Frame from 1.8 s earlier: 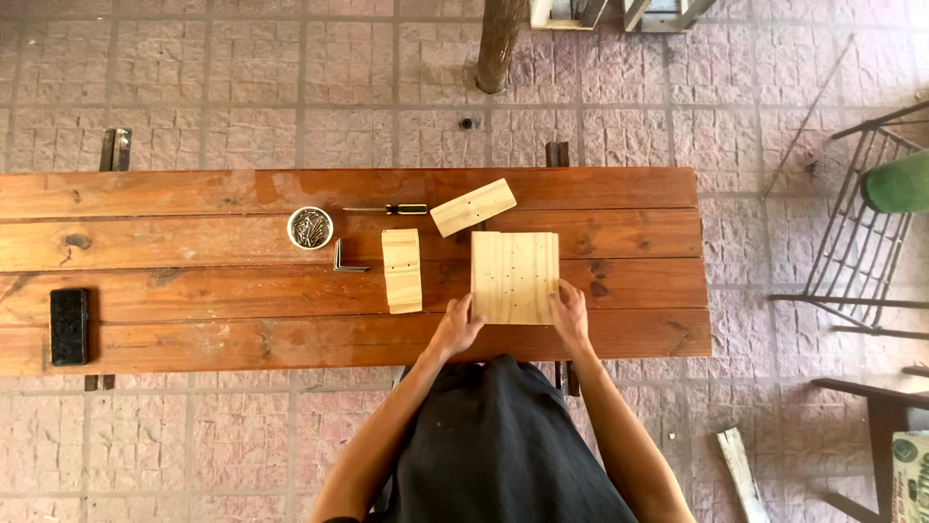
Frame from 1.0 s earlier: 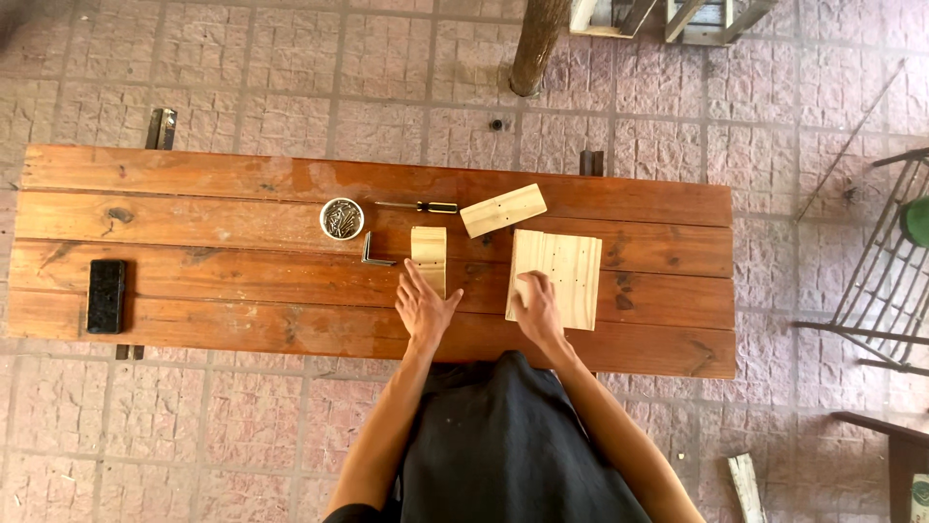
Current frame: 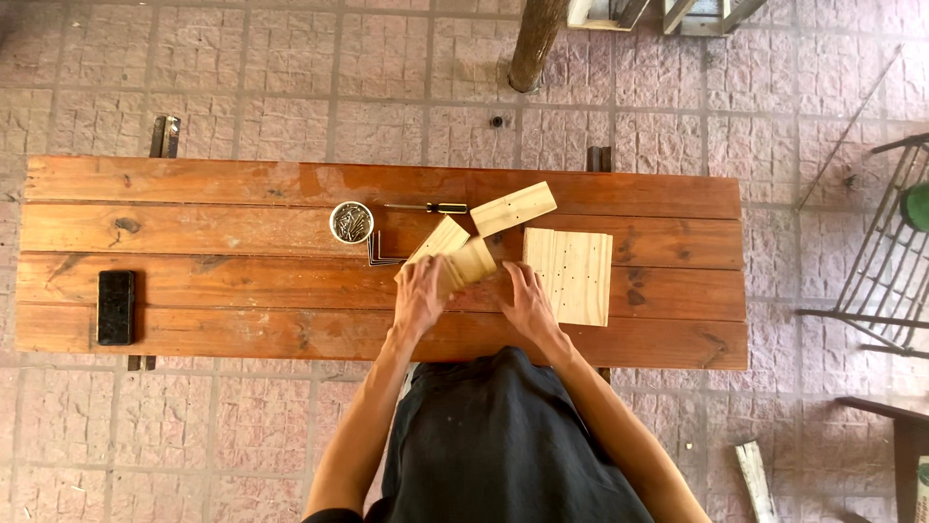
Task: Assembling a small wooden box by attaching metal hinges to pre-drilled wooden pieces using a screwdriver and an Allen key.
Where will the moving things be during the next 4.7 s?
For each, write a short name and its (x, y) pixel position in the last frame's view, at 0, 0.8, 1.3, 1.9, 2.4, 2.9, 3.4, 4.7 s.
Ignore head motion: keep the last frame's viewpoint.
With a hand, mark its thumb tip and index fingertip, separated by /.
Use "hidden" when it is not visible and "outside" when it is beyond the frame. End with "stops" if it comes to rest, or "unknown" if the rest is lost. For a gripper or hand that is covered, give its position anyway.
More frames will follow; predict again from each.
small drilled wooden plank: (457, 270) (481, 306) stops
metal angle bracket: (379, 256) (379, 256) (374, 252) (432, 286) (480, 315) (477, 308) stops
left hand: (450, 296)/(441, 254) (464, 332)/(469, 287) (384, 256)/(381, 251) (415, 250)/(416, 248) (478, 303)/(484, 297) (481, 324)/(473, 289) stops
right hand: (496, 300)/(502, 264) (500, 326)/(498, 286) (481, 321)/(491, 289) (493, 300)/(490, 290) (485, 305)/(484, 304) (486, 294)/(481, 290) stops

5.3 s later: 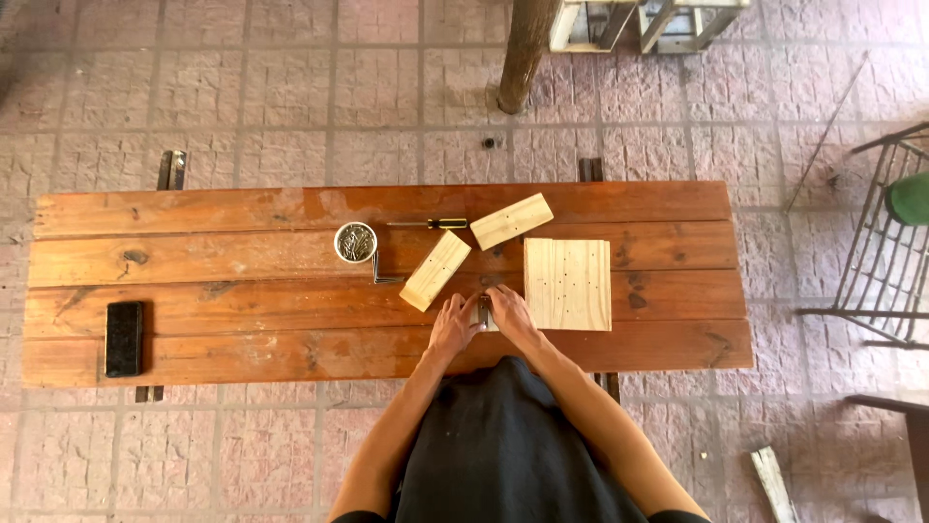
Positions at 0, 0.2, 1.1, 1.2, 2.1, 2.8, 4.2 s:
black and yellow screwdriver: (433, 224) (433, 224) (433, 224) (433, 224) (433, 219) (428, 208) (505, 283)
small metal screw: hidden hidden hidden hidden hidden (427, 258) (482, 299)
left hand: (483, 328)/(480, 293) (483, 326)/(479, 289) (355, 246)/(353, 236) (353, 244)/(353, 234) (419, 252)/(419, 249) (433, 262)/(436, 255) (483, 303)/(488, 299)
right hand: (492, 303)/(484, 295) (493, 302)/(484, 292) (479, 332)/(486, 343) (470, 338)/(480, 351) (468, 234)/(467, 222) (451, 215)/(450, 205) (510, 285)/(508, 270)

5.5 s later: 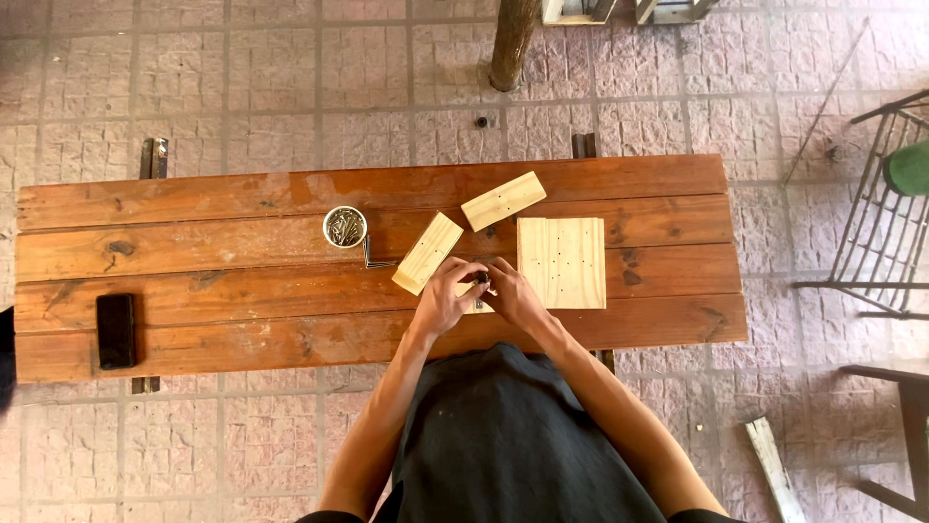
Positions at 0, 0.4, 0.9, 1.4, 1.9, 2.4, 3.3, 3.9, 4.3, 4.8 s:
left hand: (487, 287)/(484, 269) (494, 292)/(482, 275) (491, 288)/(489, 270) (477, 275)/(487, 270) (491, 282)/(492, 272) (496, 278)/(489, 269) (492, 282)/(495, 275) (495, 281)/(490, 272) (485, 280)/(479, 256) (466, 317)/(463, 283)
right hand: (479, 293)/(480, 281) (478, 292)/(479, 279) (479, 291)/(480, 280) (478, 291)/(480, 280) (475, 293)/(483, 282) (472, 282)/(478, 272) (478, 292)/(485, 280) (477, 288)/(480, 271) (490, 296)/(489, 288) (493, 302)/(498, 304)

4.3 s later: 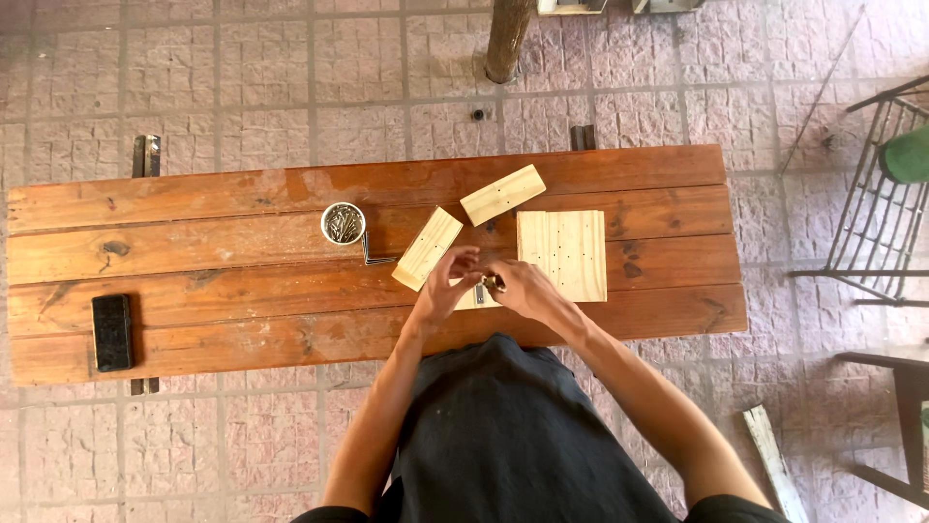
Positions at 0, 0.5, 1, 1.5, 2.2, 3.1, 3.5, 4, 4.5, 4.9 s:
small drilled wooden plank: (478, 295) (475, 293) (471, 292) (475, 288) (450, 280) stops
metal angle bracket: (479, 293) (479, 293) (477, 291) (475, 288) (446, 273) (459, 266) stops
left hand: (486, 274)/(480, 250) (467, 311)/(463, 277) (467, 311)/(463, 275) (467, 313)/(458, 277) (460, 283)/(433, 273) (462, 282)/(443, 269) (466, 284)/(443, 270) (463, 287)/(445, 268) stops
right hand: (491, 290)/(490, 282) (493, 296)/(498, 298) (492, 285)/(494, 294) (496, 297)/(510, 306) (495, 284)/(498, 279) (485, 294)/(505, 292) (508, 286)/(506, 285) (492, 295)/(500, 295) (493, 298)/(504, 311) (487, 304)/(498, 298)

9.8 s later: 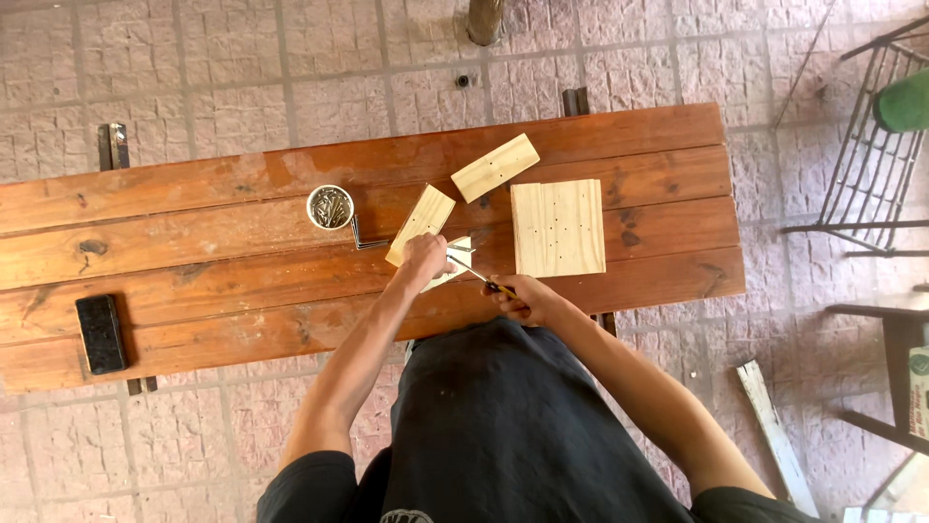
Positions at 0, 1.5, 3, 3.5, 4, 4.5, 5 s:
small drilled wooden plank: (444, 263) (442, 260) (465, 278) (458, 278) (465, 270) stops
metal angle bracket: (453, 250) (450, 250) (464, 272) stops
black and yellow screwdriver: (488, 282) (487, 281) (531, 258) (538, 248) stops
left hand: (455, 274)/(437, 253) (448, 270)/(436, 256) (477, 276)/(469, 272) (470, 279)/(454, 263) (463, 270)/(457, 255) stops
right hand: (493, 279)/(482, 289) (487, 273)/(484, 290) (526, 271)/(537, 274) (540, 265)/(548, 254) (484, 288)/(482, 251) stops

